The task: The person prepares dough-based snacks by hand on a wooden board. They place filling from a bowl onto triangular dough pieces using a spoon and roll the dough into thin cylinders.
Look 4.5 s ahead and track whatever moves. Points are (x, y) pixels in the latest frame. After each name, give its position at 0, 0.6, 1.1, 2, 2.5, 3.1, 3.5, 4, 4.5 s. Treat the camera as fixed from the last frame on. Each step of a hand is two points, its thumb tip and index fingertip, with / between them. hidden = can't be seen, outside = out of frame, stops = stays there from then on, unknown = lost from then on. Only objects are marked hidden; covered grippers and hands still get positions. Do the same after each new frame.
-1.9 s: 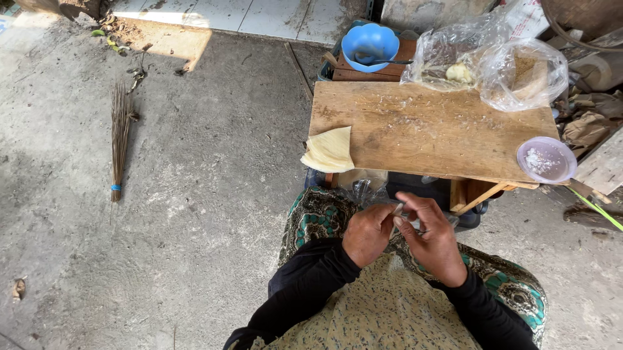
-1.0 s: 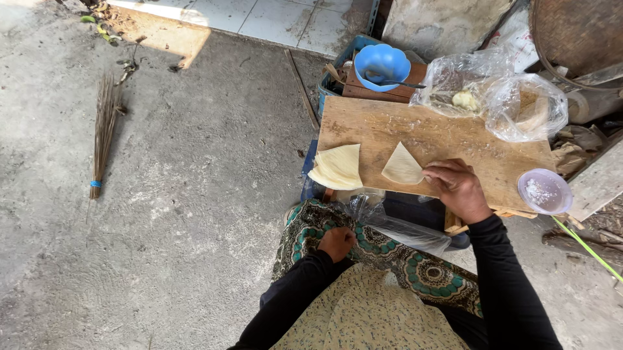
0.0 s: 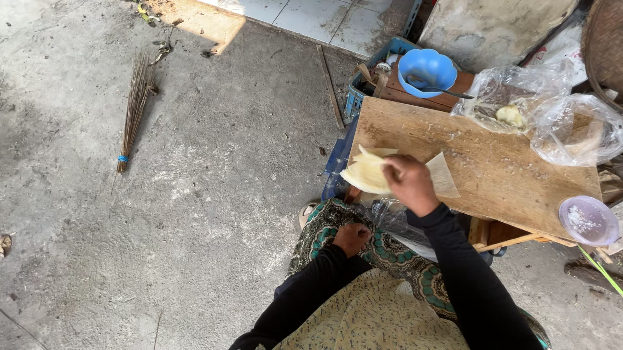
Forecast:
triangular dough sheet: hidden hidden hidden hidden (487, 139) (472, 152) stops
triangular dough sheet: hidden hidden hidden hidden hidden hidden (458, 211) (534, 187) (534, 187)
small bunch of dough sheets: (373, 167) (395, 208) (398, 226) (424, 235) (409, 234) (414, 226) (410, 230) (415, 236) (425, 236)
left hand: (369, 234)/(367, 236) (386, 213)/(394, 205) (389, 219)/(393, 215) (410, 227)/(418, 228) (394, 221)/(400, 222) (401, 224)/(408, 224) (394, 219)/(400, 221) (402, 227)/(408, 227) (407, 228)/(417, 227)
right hand: (383, 167)/(382, 163) (404, 229)/(407, 213) (502, 183)/(501, 175) (429, 237)/(432, 224) (484, 157)/(482, 147) (415, 238)/(423, 222) (475, 216)/(465, 214) (495, 213)/(488, 205) (433, 241)/(430, 233)

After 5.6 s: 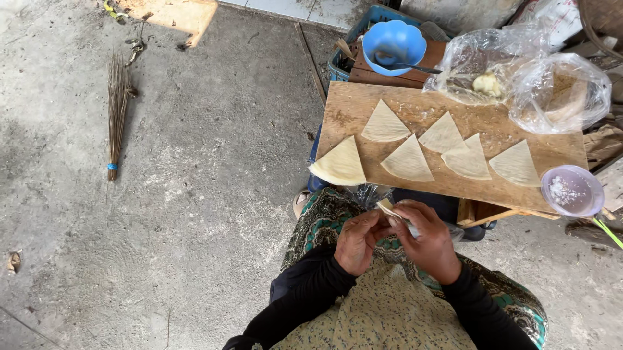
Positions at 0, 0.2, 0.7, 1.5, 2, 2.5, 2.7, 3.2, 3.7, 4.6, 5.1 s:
triangular dough sheet: hidden hidden (409, 214) (443, 169) (440, 169) (437, 173) stops
small bunch of dough sheets: (388, 210) (389, 209) (389, 223) (352, 157) (348, 159) (345, 165) stops
left hand: (372, 213)/(388, 212) (381, 216)/(393, 214) (377, 219)/(383, 216) (345, 161)/(336, 144) (368, 174)/(364, 159) (344, 224)/(336, 205) (341, 215)/(326, 196) (340, 210)/(322, 194) stops
right hand: (391, 221)/(395, 208) (402, 226)/(397, 212) (427, 214)/(419, 207) (447, 190)/(445, 180) (441, 194)/(440, 183) (563, 117)/(554, 116) (536, 120)/(544, 119) (512, 102)/(509, 92) (497, 106)/(486, 85) (478, 142)/(451, 128) (453, 135)/(454, 127)

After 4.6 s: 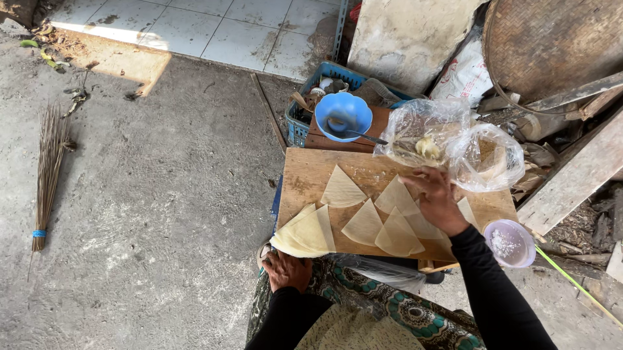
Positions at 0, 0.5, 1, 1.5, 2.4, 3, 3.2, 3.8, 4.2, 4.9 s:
right hand: (429, 194)/(405, 182) (408, 189)/(408, 182) (423, 198)/(407, 190) (436, 213)/(426, 193) (487, 216)/(472, 203) (470, 213)/(465, 202) (478, 208)/(468, 200) (436, 170)/(426, 154) (435, 162)/(426, 152) (369, 179)/(354, 170)

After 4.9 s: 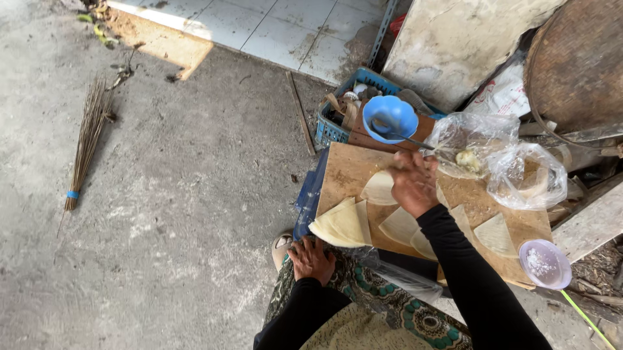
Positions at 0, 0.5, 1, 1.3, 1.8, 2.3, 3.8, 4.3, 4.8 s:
right hand: (400, 179)/(386, 168) (401, 176)/(385, 157) (402, 172)/(391, 164) (435, 197)/(415, 184) (403, 224)/(399, 206) (416, 220)/(408, 210) (429, 227)/(434, 223) (516, 187)/(517, 184) (501, 187)/(508, 183)

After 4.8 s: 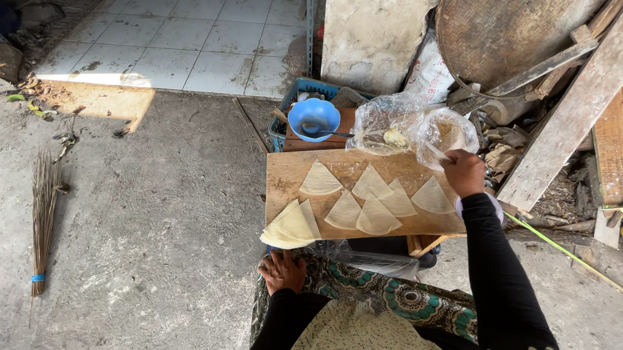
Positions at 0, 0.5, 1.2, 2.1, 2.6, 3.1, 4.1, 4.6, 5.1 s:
white plastic spoon: (436, 153) (449, 137) (456, 146) (453, 201) (456, 200) (457, 198) (419, 202) (411, 214) (445, 174)
right hand: (442, 159)/(447, 155) (462, 147)/(461, 148) (478, 153)/(473, 151) (489, 216)/(488, 208) (494, 216)/(490, 208) (494, 215)/(493, 209) (453, 219)/(451, 211) (450, 227)/(447, 221) (483, 201)/(482, 200)

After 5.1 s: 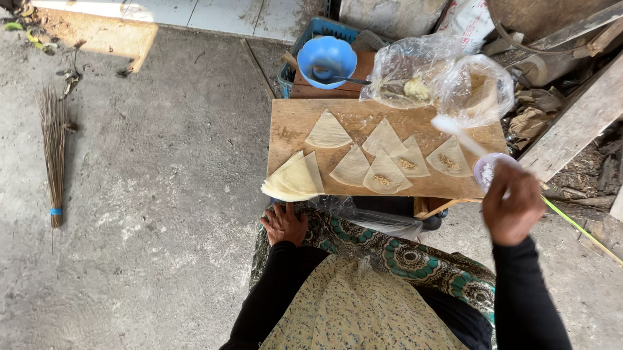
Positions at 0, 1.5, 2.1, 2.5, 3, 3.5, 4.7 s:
white plastic spoon: (463, 137) (432, 162) (414, 184) (416, 179) (381, 182) (383, 165) (473, 107)
right hand: (502, 168)/(501, 167) (474, 178)/(467, 174) (452, 201)/(450, 192) (456, 197)/(454, 188) (418, 200)/(416, 189) (422, 176)/(418, 170) (499, 111)/(490, 112)

